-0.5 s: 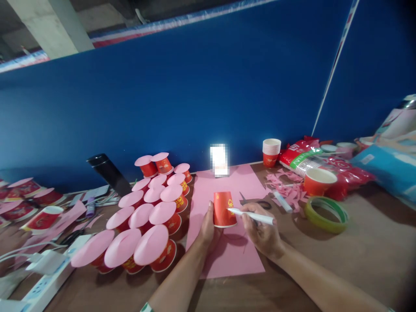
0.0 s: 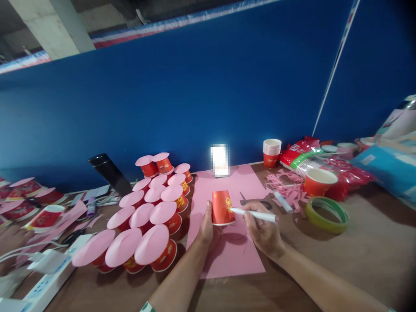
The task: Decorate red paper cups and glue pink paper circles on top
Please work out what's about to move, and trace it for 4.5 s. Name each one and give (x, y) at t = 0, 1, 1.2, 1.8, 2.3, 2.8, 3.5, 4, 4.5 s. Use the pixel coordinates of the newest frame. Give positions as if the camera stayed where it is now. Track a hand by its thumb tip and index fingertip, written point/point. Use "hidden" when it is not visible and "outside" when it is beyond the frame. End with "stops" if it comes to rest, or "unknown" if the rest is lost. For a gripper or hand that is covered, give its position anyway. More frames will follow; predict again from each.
white marker pen: (253, 214) (251, 214) (251, 214) (255, 212) (251, 210) (251, 203) (249, 202) (248, 205) (249, 212)
right hand: (247, 212)/(244, 213) (245, 213)/(242, 215) (245, 214)/(241, 214) (248, 210)/(245, 208) (247, 210)/(243, 204) (247, 202)/(244, 194) (245, 201)/(242, 195) (244, 205)/(240, 197) (245, 210)/(241, 205)

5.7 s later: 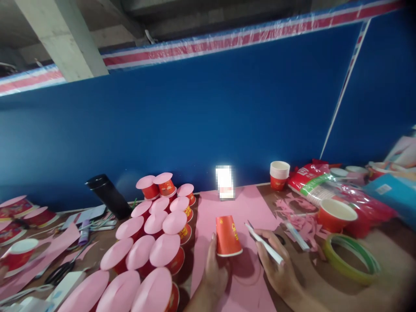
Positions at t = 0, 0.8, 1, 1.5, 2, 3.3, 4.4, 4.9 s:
red paper cup with gold print: (228, 236) (230, 241) (230, 241) (233, 240) (233, 241) (239, 246) (241, 248) (241, 249)
white marker pen: (264, 244) (269, 268) (269, 267) (266, 271) (265, 270) (269, 264) stops
left hand: (218, 235)/(230, 231) (216, 235)/(234, 235) (216, 235)/(235, 234) (223, 236)/(236, 234) (223, 237)/(235, 236) (227, 241)/(239, 238) (229, 242)/(241, 244) (230, 244)/(240, 244)
right hand: (260, 243)/(256, 236) (262, 265)/(256, 254) (263, 265)/(257, 254) (261, 267)/(254, 261) (260, 266)/(253, 261) (263, 260)/(256, 254) (267, 257)/(260, 250) (265, 258)/(258, 250)

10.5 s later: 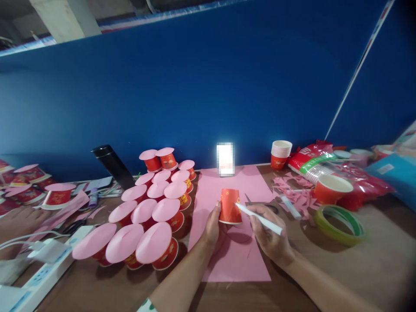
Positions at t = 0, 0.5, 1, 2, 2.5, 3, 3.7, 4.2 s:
white marker pen: (259, 218) (260, 216) (260, 217) (260, 228) (259, 229) (258, 226) (259, 221) (258, 220)
right hand: (253, 216)/(248, 211) (255, 214)/(248, 209) (255, 216)/(250, 211) (255, 224)/(248, 222) (254, 227)/(248, 223) (253, 225)/(247, 220) (254, 219)/(248, 213) (253, 218)/(247, 213)

